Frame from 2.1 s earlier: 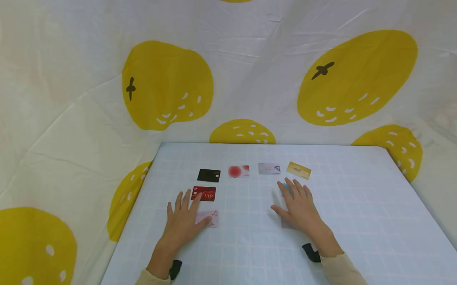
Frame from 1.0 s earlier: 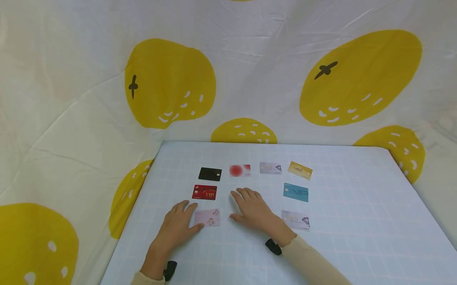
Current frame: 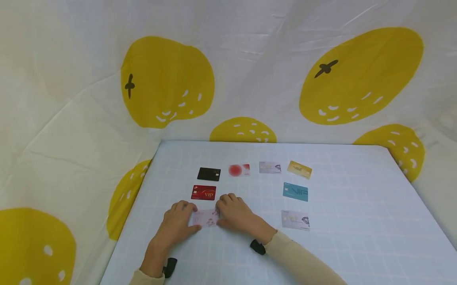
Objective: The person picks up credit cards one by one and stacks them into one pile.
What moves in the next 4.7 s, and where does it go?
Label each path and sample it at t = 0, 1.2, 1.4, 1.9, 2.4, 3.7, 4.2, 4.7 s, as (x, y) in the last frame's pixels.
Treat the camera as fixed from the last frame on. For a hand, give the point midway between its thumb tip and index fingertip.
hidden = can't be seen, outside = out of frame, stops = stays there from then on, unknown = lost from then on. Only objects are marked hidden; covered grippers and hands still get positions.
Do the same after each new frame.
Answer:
pale pink patterned card: (206, 218) (212, 215) (217, 212) (231, 205) (242, 199) (253, 190) stops
left hand: (197, 222) (199, 212) (204, 210) (218, 202) (230, 196) (243, 185) stops
right hand: (216, 218) (223, 212) (228, 208) (242, 202) (253, 196) (265, 187) stops

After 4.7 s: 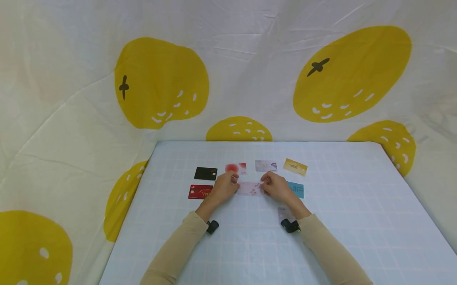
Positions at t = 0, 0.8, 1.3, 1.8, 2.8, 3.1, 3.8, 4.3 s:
left hand: (239, 183) (237, 182) (217, 183) (195, 184) (191, 192) stops
right hand: (261, 184) (260, 184) (246, 182) (224, 184) (208, 192) stops

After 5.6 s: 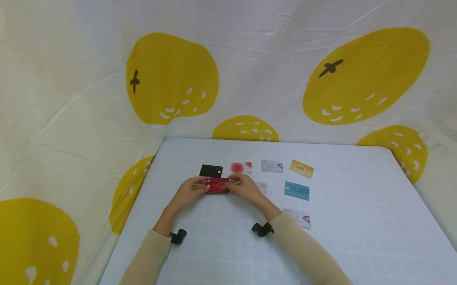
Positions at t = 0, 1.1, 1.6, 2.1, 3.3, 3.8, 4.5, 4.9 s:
red VIP card: (218, 185) (246, 185) (255, 186) stops
left hand: (205, 184) (234, 183) (243, 184) (245, 184) (245, 185) (246, 184) (227, 181) (206, 174)
right hand: (226, 183) (257, 182) (265, 183) (266, 184) (266, 184) (266, 184) (256, 178) (241, 173)

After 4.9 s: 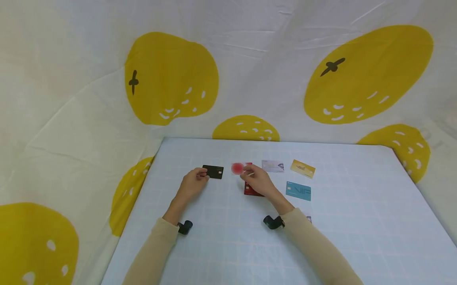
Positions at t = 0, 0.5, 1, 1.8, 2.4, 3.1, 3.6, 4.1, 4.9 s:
black card: (212, 172) (212, 172) (212, 172) (212, 172) (211, 171) (213, 172) (219, 171) (231, 173) (251, 180)
left hand: (206, 175) (200, 170) (201, 170) (200, 170) (201, 170) (202, 170) (207, 170) (219, 173) (239, 180)
right hand: (241, 173) (225, 171) (220, 171) (219, 173) (220, 172) (220, 172) (227, 170) (240, 171) (261, 179)

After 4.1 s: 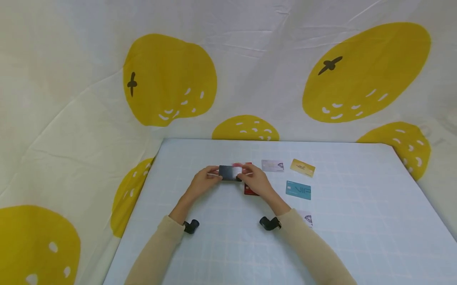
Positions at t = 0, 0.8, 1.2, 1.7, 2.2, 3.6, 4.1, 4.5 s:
black card: (231, 173) (251, 180) (255, 182) (257, 186) stops
left hand: (219, 173) (239, 180) (243, 182) (244, 187) (244, 189) (245, 188) (235, 179) (230, 171)
right hand: (239, 171) (261, 179) (265, 181) (268, 184) (268, 185) (268, 185) (264, 176) (256, 168)

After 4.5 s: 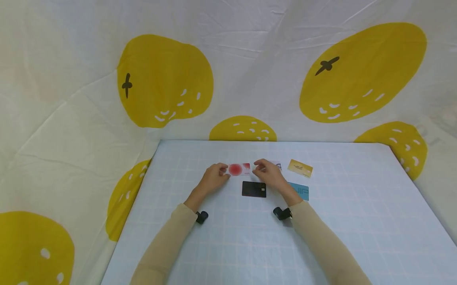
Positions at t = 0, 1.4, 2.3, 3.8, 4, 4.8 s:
white card with red circle: (239, 169) (239, 169) (240, 168) (247, 174) (251, 176) (253, 184)
left hand: (227, 172) (229, 170) (228, 170) (235, 175) (238, 178) (242, 183)
right hand: (254, 169) (248, 169) (248, 168) (258, 172) (261, 175) (265, 183)

